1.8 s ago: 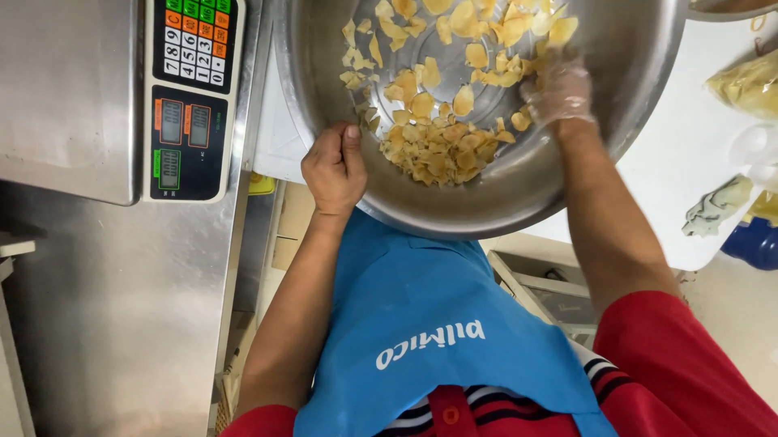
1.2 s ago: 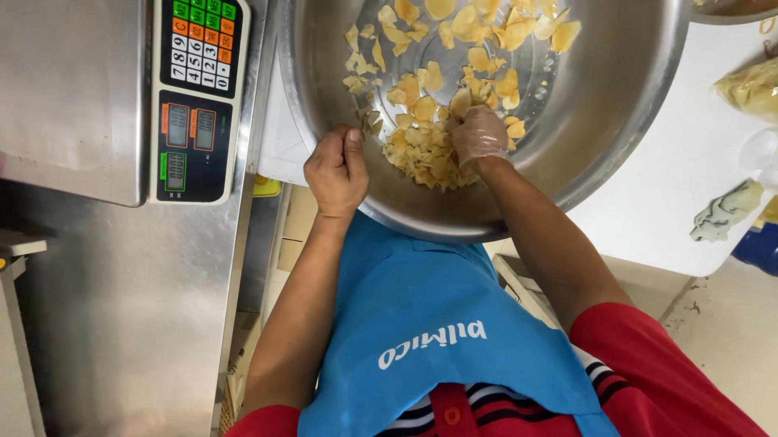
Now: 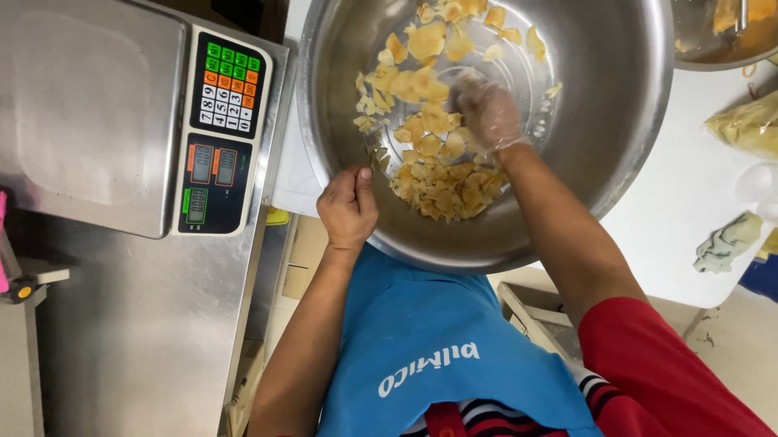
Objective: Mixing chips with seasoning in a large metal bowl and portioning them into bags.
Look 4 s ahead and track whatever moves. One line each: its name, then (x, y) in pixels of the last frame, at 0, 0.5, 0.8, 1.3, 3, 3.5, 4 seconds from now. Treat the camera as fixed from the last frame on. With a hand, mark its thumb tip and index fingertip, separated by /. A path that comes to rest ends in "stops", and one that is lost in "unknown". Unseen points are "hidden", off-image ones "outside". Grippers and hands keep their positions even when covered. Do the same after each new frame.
yellowish plastic chip bag: (748, 125) (748, 125) (748, 125) (748, 125) hidden (719, 157) (620, 56)
left hand: (363, 174)/(365, 171) (365, 171)/(367, 170) (371, 170)/(373, 170) (383, 176)/(369, 162) (641, 255)/(630, 221) (535, 239)/(571, 216) (453, 273)/(480, 217)
right hand: (463, 98)/(455, 79) (431, 83)/(425, 51) (462, 153)/(461, 117) (494, 205)/(493, 175) unknown

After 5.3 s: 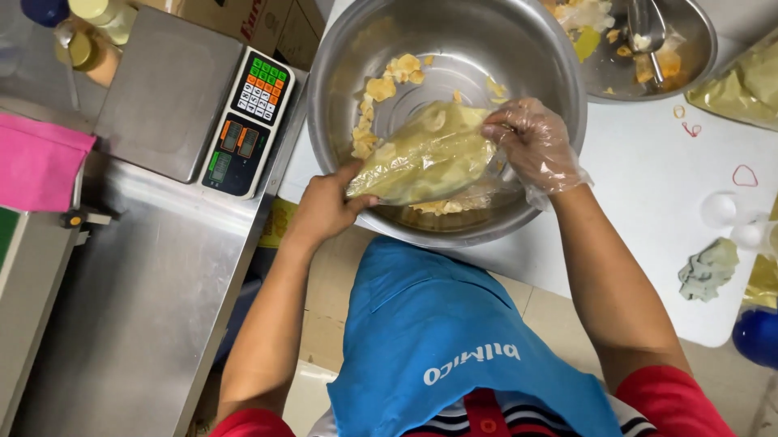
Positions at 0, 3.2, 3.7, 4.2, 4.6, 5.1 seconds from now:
yellowish plastic chip bag: (428, 155) (541, 57) (570, 59) (608, 61) (515, 117) (512, 148)
left hand: (378, 200)/(365, 160) (346, 69)/(316, 28) (409, 90)/(377, 70) (387, 103)/(377, 90) (380, 126)/(421, 130) (472, 191)/(464, 189)
right hand: (481, 129)/(485, 122) (743, 46)/(773, 66) unknown

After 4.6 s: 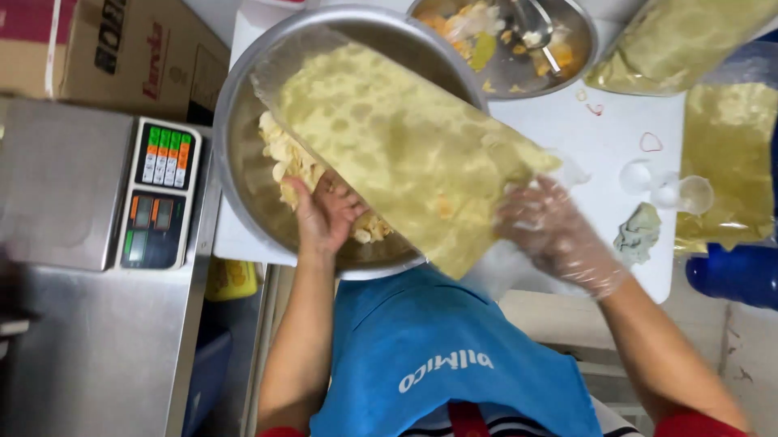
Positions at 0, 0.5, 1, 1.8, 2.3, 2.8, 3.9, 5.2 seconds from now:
yellowish plastic chip bag: (407, 152) (429, 167) (484, 153) (542, 110) outside outside hidden hidden
left hand: (283, 182)/(328, 174) (404, 212)/(397, 211) (382, 197)/(361, 192) (475, 180)/(471, 176) (446, 226)/(438, 212) (436, 240)/(421, 211) (268, 267)/(263, 264) (254, 175)/(250, 169)
right hand: (506, 235)/(492, 232) (552, 194)/(519, 205) (572, 179)/(604, 188) (666, 145)/(715, 174) outside outside (305, 176)/(304, 151) (366, 158)/(371, 140)

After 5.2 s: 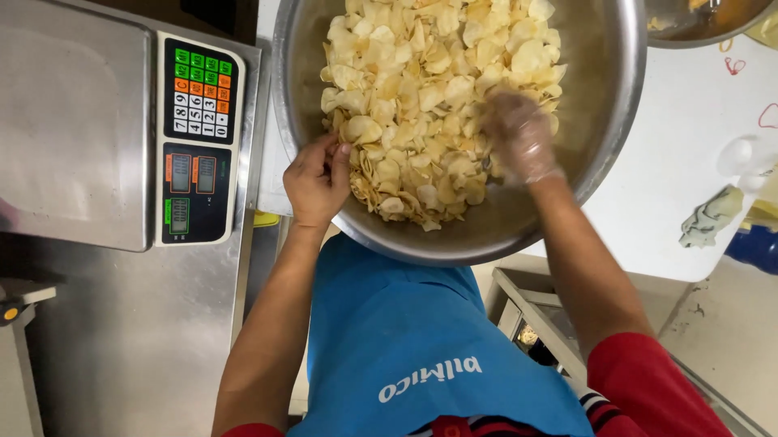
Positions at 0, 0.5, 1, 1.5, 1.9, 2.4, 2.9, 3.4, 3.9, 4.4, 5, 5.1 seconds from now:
large metal bowl: (458, 103) (459, 100) (464, 108) (463, 107) (463, 103) (456, 95) (457, 90) (463, 88) (477, 101) stops
small pale chip: hidden hidden hidden hidden hidden hidden hidden (531, 104) (436, 162) (425, 161) (435, 163) (454, 157)
left hand: (345, 146)/(338, 136) (339, 146)/(334, 142) (334, 144)/(333, 136) (336, 142)/(336, 135) (334, 140)/(335, 134) (337, 141)/(338, 135) (336, 142)/(336, 134) (347, 139)/(342, 133) (428, 162)/(417, 111) (418, 166)/(403, 110) (420, 161)/(398, 114) (414, 159)/(395, 118)
right hand: (475, 122)/(482, 94) (398, 169)/(410, 125) (433, 123)/(446, 123) (482, 104)/(488, 69) (435, 145)/(456, 102) (456, 160)/(445, 133) (543, 79)/(540, 72) (531, 104)/(545, 99) (428, 174)/(440, 155) (435, 163)/(436, 160) (452, 155)/(455, 156) (461, 151)/(466, 152)

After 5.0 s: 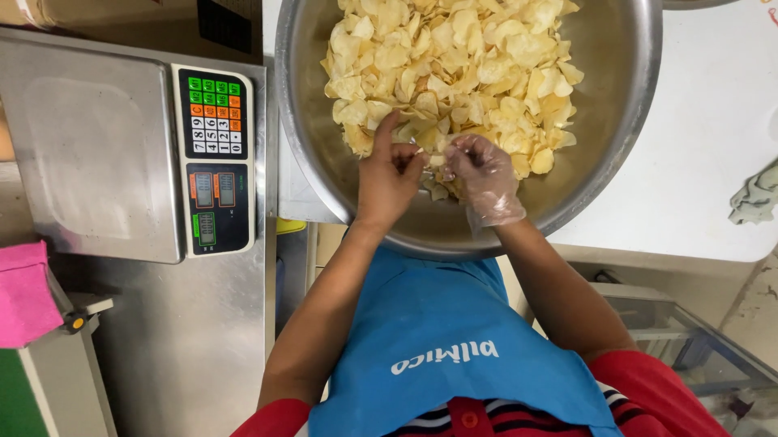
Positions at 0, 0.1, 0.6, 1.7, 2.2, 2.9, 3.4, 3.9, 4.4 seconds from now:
large metal bowl: (468, 100) (468, 100) (468, 100) (468, 100) (468, 100) (453, 86) (454, 84) (453, 82) (455, 77)
small pale chip: (435, 159) (454, 151) (487, 132) hidden hidden hidden hidden hidden hidden
left hand: (421, 158)/(395, 114) (415, 157)/(393, 119) (425, 147)/(411, 117) (427, 141)/(410, 106) (368, 171)/(342, 147) (358, 164)/(341, 148) (356, 160)/(341, 147) stops
right hand: (452, 149)/(455, 150) (461, 145)/(466, 145) (503, 119)/(508, 117) outside (436, 174)/(438, 143) (511, 63)/(513, 62) (504, 58)/(516, 48) outside (484, 44)/outside

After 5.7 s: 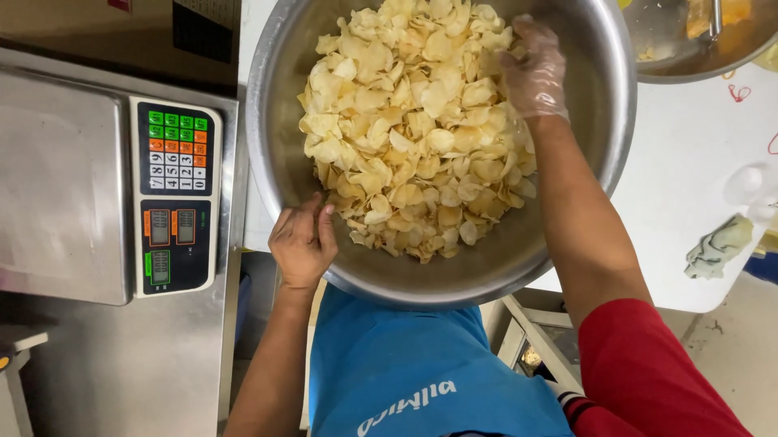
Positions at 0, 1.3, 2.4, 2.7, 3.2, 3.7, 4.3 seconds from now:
large metal bowl: (440, 134) (441, 137) (440, 143) (437, 149) (437, 152) (436, 159) (445, 168)
right hand: (505, 56)/(516, 19) (547, 78)/(551, 77) (678, 28)/(691, 36) (580, 86)/(572, 93) (422, 238)/(421, 205) (498, 173)/(514, 132) (462, 203)/(455, 189)

